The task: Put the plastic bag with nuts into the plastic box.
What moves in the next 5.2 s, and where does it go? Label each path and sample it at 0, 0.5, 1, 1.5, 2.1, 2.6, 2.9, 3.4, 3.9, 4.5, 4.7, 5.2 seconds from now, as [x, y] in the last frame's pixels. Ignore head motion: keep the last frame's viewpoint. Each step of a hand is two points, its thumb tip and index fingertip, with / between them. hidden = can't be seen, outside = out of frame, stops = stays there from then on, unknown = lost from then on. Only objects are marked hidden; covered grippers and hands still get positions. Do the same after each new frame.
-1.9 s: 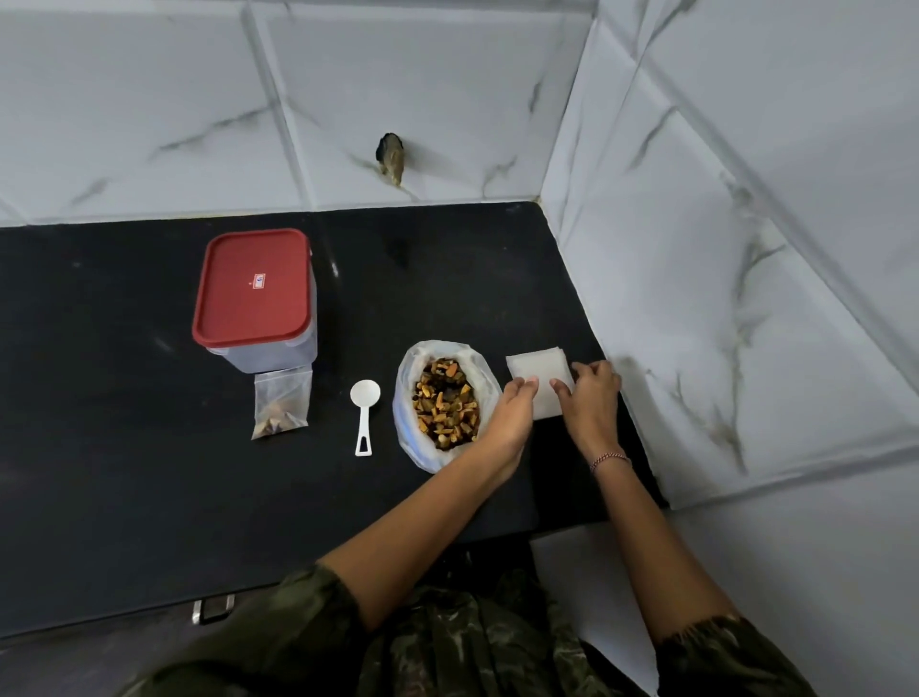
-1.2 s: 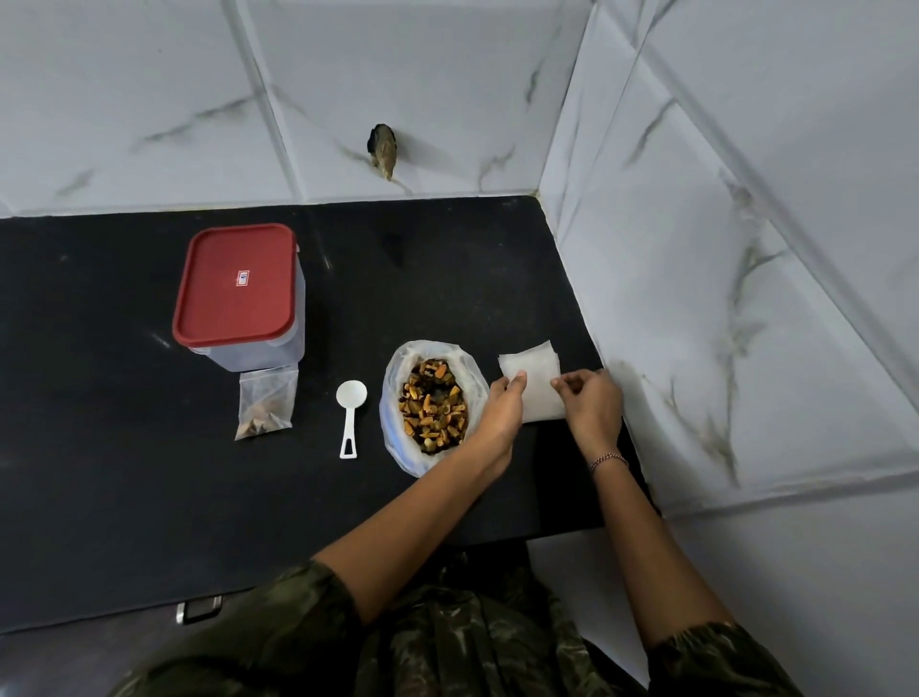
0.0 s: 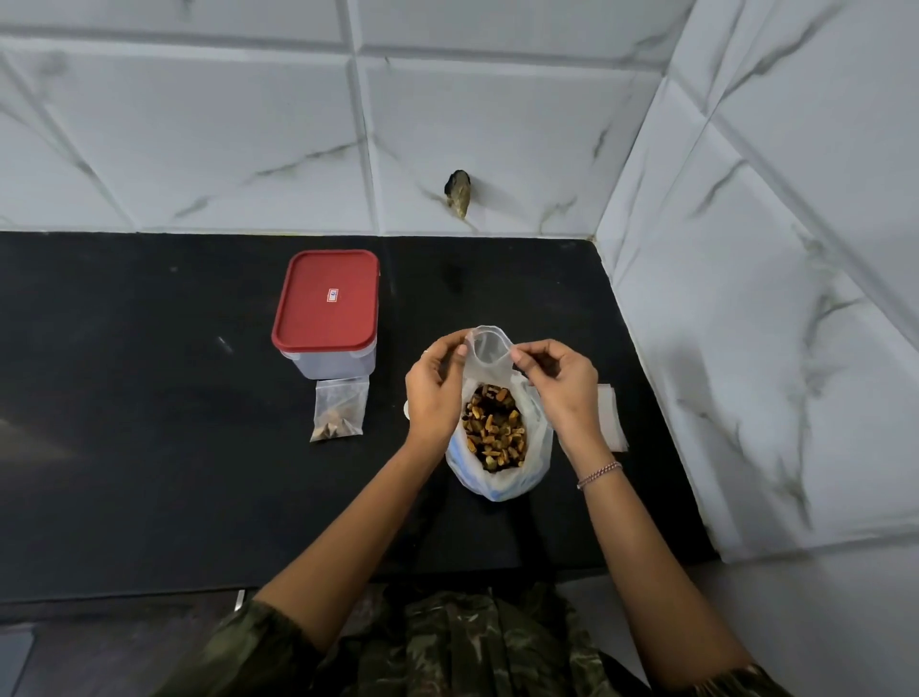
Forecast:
small clear zip bag: [488, 356] [444, 374] [426, 387] [428, 405] [396, 405] [391, 409] [409, 418] [437, 426] [438, 433] [451, 441] [455, 442] [460, 442]
white plastic measuring spoon: [406, 411] [406, 411] [406, 411] [406, 411] [406, 411] [424, 410] [486, 398] [505, 448] [516, 393] [510, 402] [505, 411] [516, 421]
left hand: [465, 351]/[471, 334] [470, 386]/[446, 340] [450, 396]/[428, 356] [459, 416]/[440, 375] [428, 409]/[407, 385] [437, 415]/[406, 388] [450, 425]/[419, 398] [472, 437]/[444, 406] [468, 444]/[445, 414] [479, 453]/[449, 424] [482, 455]/[451, 426] [487, 455]/[454, 426]
right hand: [513, 352]/[513, 348] [450, 383]/[462, 370] [433, 379]/[445, 362] [432, 376]/[434, 373] [415, 429]/[419, 424] [432, 410]/[432, 401] [493, 410]/[493, 393] [525, 478]/[506, 443] [527, 417]/[518, 392] [521, 416]/[510, 393] [518, 416]/[505, 404] [527, 417]/[521, 416]

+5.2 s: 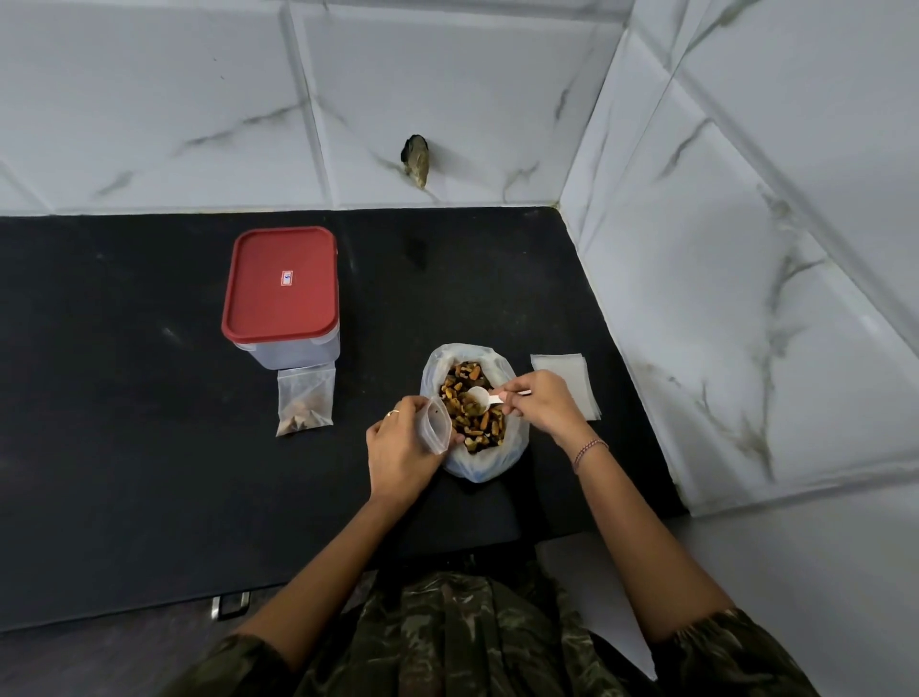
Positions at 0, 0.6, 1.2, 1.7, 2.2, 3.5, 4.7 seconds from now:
small clear zip bag: [435, 424] [420, 411] [422, 396] [423, 387] [411, 400] [435, 419] [429, 419]
white plastic measuring spoon: [491, 398] [494, 380] [443, 384] [448, 371] [497, 389] [490, 404] [494, 399]
left hand: [463, 435]/[428, 407] [454, 427]/[418, 390] [459, 405]/[423, 369] [458, 398]/[427, 360] [446, 417]/[412, 381] [471, 437]/[439, 403] [465, 441]/[437, 402]
right hand: [502, 393]/[495, 393] [514, 391]/[505, 383] [458, 384]/[450, 364] [460, 381]/[456, 362] [510, 390]/[504, 375] [505, 396]/[496, 393] [513, 402]/[504, 400]

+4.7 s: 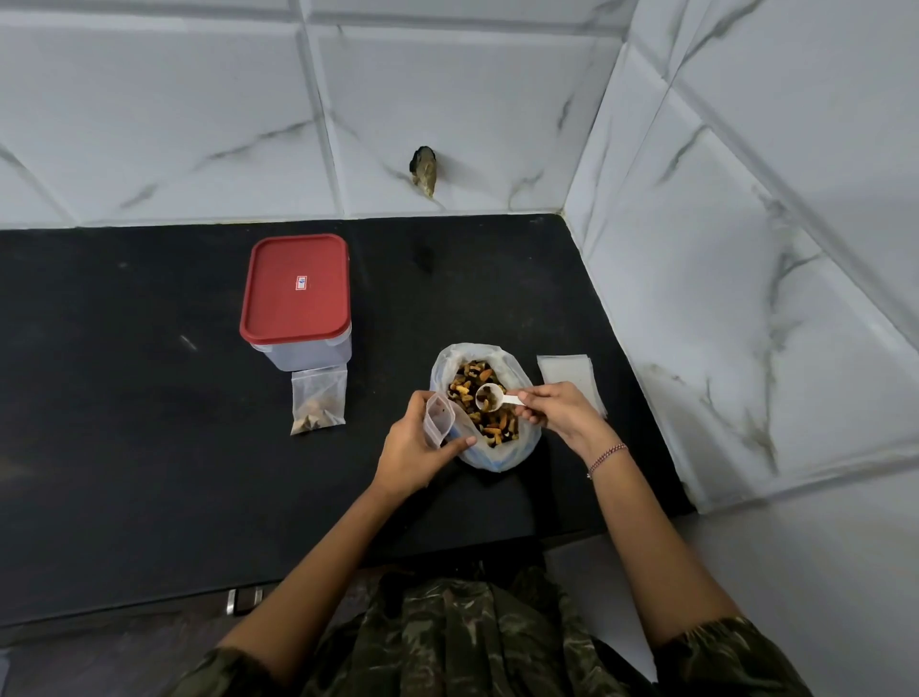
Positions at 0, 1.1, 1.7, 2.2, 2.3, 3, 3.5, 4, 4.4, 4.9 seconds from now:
small clear zip bag: [438, 417] [434, 395] [430, 381] [436, 397] [442, 402] [444, 415] stops
white plastic measuring spoon: [501, 398] [445, 380] [460, 368] [503, 440] [497, 437] [492, 398] [492, 382] [506, 377] [500, 379] [498, 395]
left hand: [473, 437]/[446, 401] [463, 410]/[436, 370] [455, 395]/[432, 362] [456, 413]/[437, 381] [460, 420]/[442, 387] [464, 433]/[443, 399] [464, 426]/[440, 397] [459, 432]/[441, 399] stops
right hand: [520, 400]/[511, 399] [460, 398]/[452, 369] [474, 378]/[470, 364] [524, 434]/[508, 429] [519, 443]/[502, 427] [509, 423]/[501, 402] [505, 397]/[498, 384] [517, 392]/[511, 374] [512, 389]/[506, 374] [509, 394]/[504, 386]

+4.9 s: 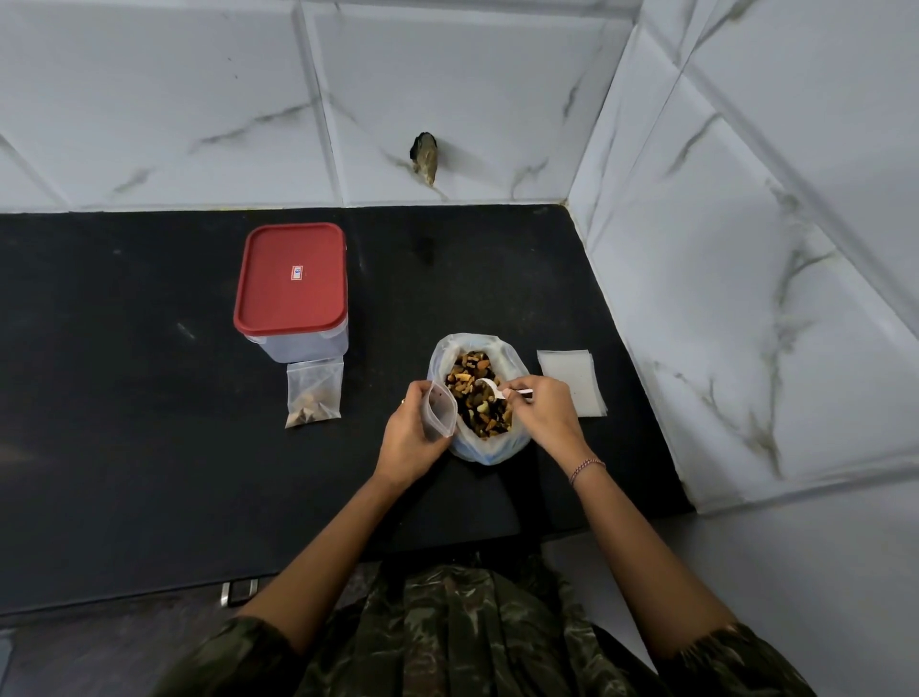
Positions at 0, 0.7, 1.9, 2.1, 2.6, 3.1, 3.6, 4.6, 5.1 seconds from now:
small clear zip bag: [439, 410] [433, 404] [428, 382] [427, 379] [388, 380] [362, 387] [367, 381] [421, 378] [430, 375]
white plastic measuring spoon: [497, 391] [509, 383] [439, 375] [447, 378] [432, 380] [404, 407] [396, 423] stops
left hand: [456, 429]/[439, 393] [456, 420]/[436, 385] [456, 388]/[432, 362] [456, 389]/[431, 362] [415, 390]/[385, 369] [391, 396]/[360, 377] [392, 395]/[371, 373] [411, 367]/[410, 369] [411, 359]/[413, 358]
right hand: [507, 390]/[503, 382] [526, 392]/[518, 390] [458, 399]/[453, 377] [462, 387]/[459, 371] [435, 394]/[438, 386] [411, 416]/[411, 417] [367, 409]/[376, 392] [446, 360]/[441, 338] [435, 359]/[436, 353]

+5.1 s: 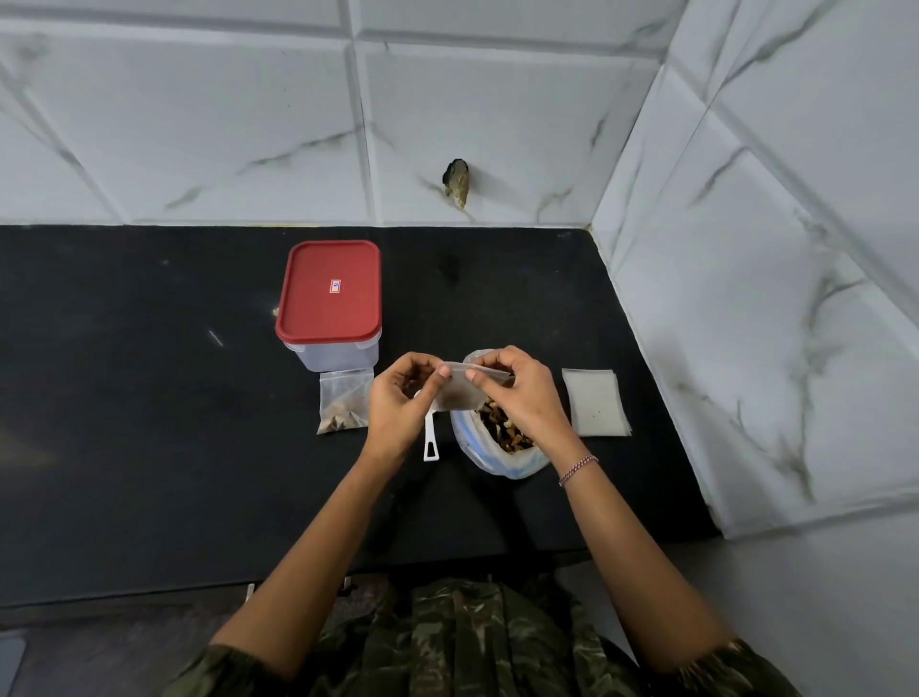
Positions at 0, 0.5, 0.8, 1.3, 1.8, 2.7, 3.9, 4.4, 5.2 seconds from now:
small clear zip bag: [462, 387] [459, 390] [458, 387] [466, 383] [464, 385] [396, 399] [334, 401] [342, 385] [350, 404]
left hand: [445, 371]/[447, 369] [452, 374]/[454, 371] [443, 368]/[446, 368] [456, 364]/[458, 366] [464, 367]/[463, 368] [366, 377]/[387, 389] [313, 404]/[296, 390] [336, 417]/[339, 388] [353, 391]/[345, 360]
right hand: [468, 371]/[469, 365] [464, 368]/[464, 366] [464, 371]/[464, 367] [472, 367]/[470, 356] [476, 365]/[476, 361] [385, 423]/[393, 396] [355, 394]/[370, 375] [344, 425]/[348, 397] [369, 401]/[372, 364]

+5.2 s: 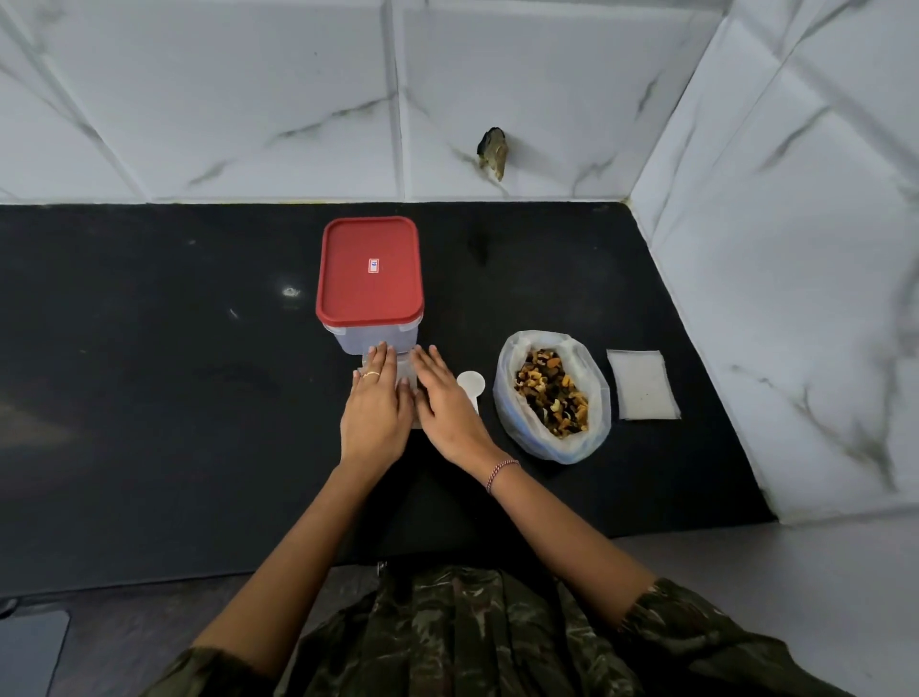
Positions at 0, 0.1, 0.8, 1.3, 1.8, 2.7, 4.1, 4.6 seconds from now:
small clear zip bag: [643, 385] [643, 385] [643, 385] [641, 382] [648, 361] [557, 347] [511, 354] [516, 338]
left hand: [398, 376]/[387, 343] [421, 368]/[407, 336] [650, 386]/[632, 382] [646, 382]/[636, 383] [628, 368]/[615, 359] [521, 315]/[533, 312] [522, 369]/[518, 320] [521, 365]/[504, 309]
right hand: [415, 385]/[415, 347] [443, 371]/[447, 332] [652, 385]/[678, 370] [655, 395]/[666, 383] [663, 369]/[692, 363] [595, 315]/[588, 312] [504, 351]/[510, 339] [503, 339]/[497, 360]

